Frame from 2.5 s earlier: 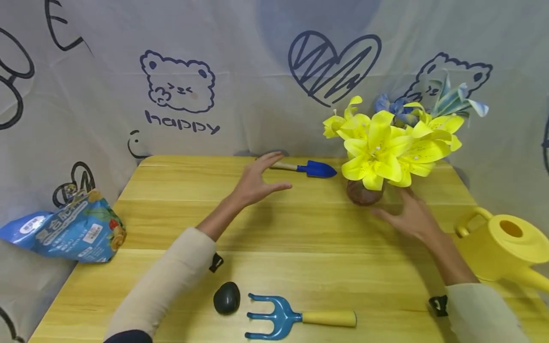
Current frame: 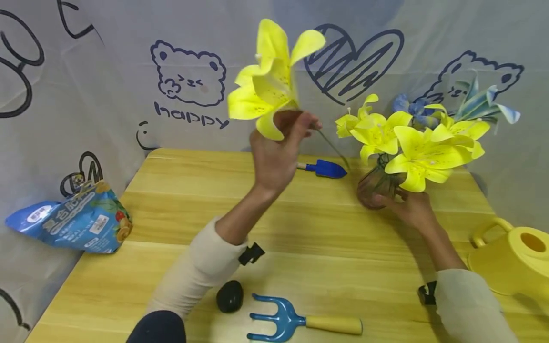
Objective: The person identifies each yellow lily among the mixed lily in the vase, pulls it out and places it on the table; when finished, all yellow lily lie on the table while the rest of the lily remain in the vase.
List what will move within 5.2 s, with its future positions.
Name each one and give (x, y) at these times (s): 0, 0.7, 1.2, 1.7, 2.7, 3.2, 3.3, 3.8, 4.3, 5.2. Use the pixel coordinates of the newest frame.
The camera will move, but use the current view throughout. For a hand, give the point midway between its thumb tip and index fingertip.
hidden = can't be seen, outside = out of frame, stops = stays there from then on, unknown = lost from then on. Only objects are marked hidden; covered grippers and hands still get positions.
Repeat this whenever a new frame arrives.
yellow lily: (273, 86) (201, 151) (193, 177) stops
yellow lily: (423, 158) (423, 158) (423, 158) (423, 158) (423, 158) (426, 160) (426, 164) (426, 163) (424, 158) (416, 141)
left hand: (305, 120) (204, 175) (189, 198) (188, 195) (374, 180) (389, 173) (389, 175) (382, 186) (390, 175) (392, 164)

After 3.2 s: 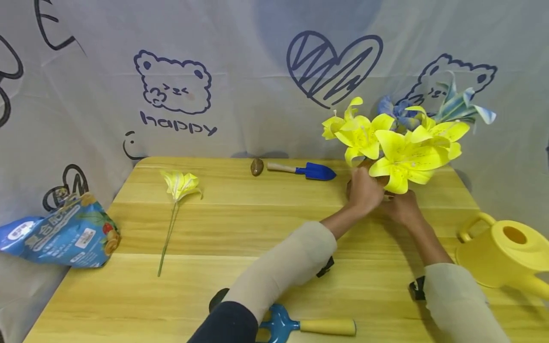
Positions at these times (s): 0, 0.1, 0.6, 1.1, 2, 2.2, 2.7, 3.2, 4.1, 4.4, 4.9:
yellow lily: (407, 160) (406, 164) (406, 163) (404, 158) (393, 143) (355, 127) (238, 177) (217, 195) (212, 191) stops
left hand: (375, 173) (375, 176) (369, 186) (375, 176) (375, 165) (346, 149) (234, 197) (214, 214) (276, 197) (344, 185) (385, 173)

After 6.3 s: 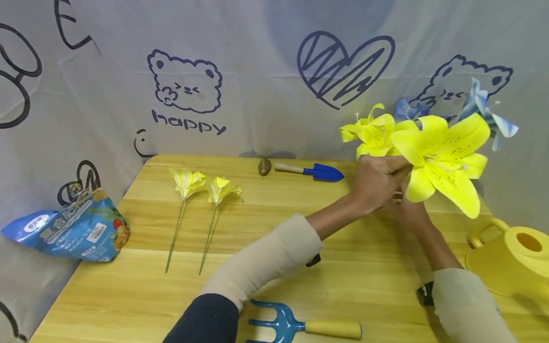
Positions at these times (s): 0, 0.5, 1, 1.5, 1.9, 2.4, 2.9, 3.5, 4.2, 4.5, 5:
yellow lily: (441, 160) (397, 155) (281, 154) (261, 184) (255, 188) stops
yellow lily: (378, 138) (378, 138) (378, 138) (378, 138) (378, 138) (378, 138) (378, 138) (378, 138) (398, 142) (409, 157) (404, 126)
left hand: (402, 169) (370, 171) (275, 183) (253, 206) (249, 208) (249, 206) (315, 178) (372, 169) (381, 164) (379, 172) (388, 147)

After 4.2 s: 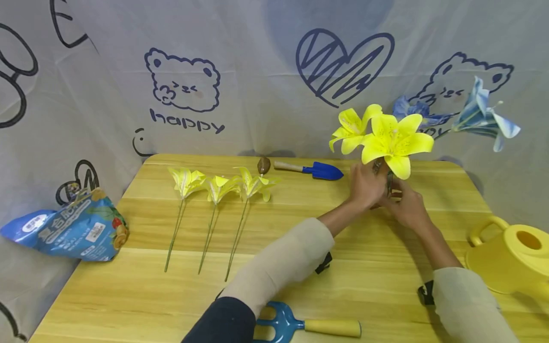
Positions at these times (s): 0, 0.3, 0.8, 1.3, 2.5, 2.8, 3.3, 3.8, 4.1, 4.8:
yellow lily: (395, 143) (407, 157) (407, 126) (318, 146) (287, 200) stops
yellow lily: (354, 130) (354, 130) (354, 130) (354, 130) (354, 130) (354, 130) (354, 130) (354, 130) (378, 142) (387, 120)
left hand: (380, 163) (378, 171) (387, 147) (310, 181) (271, 217) (272, 214) (332, 187) (368, 163) (376, 159) (374, 143)

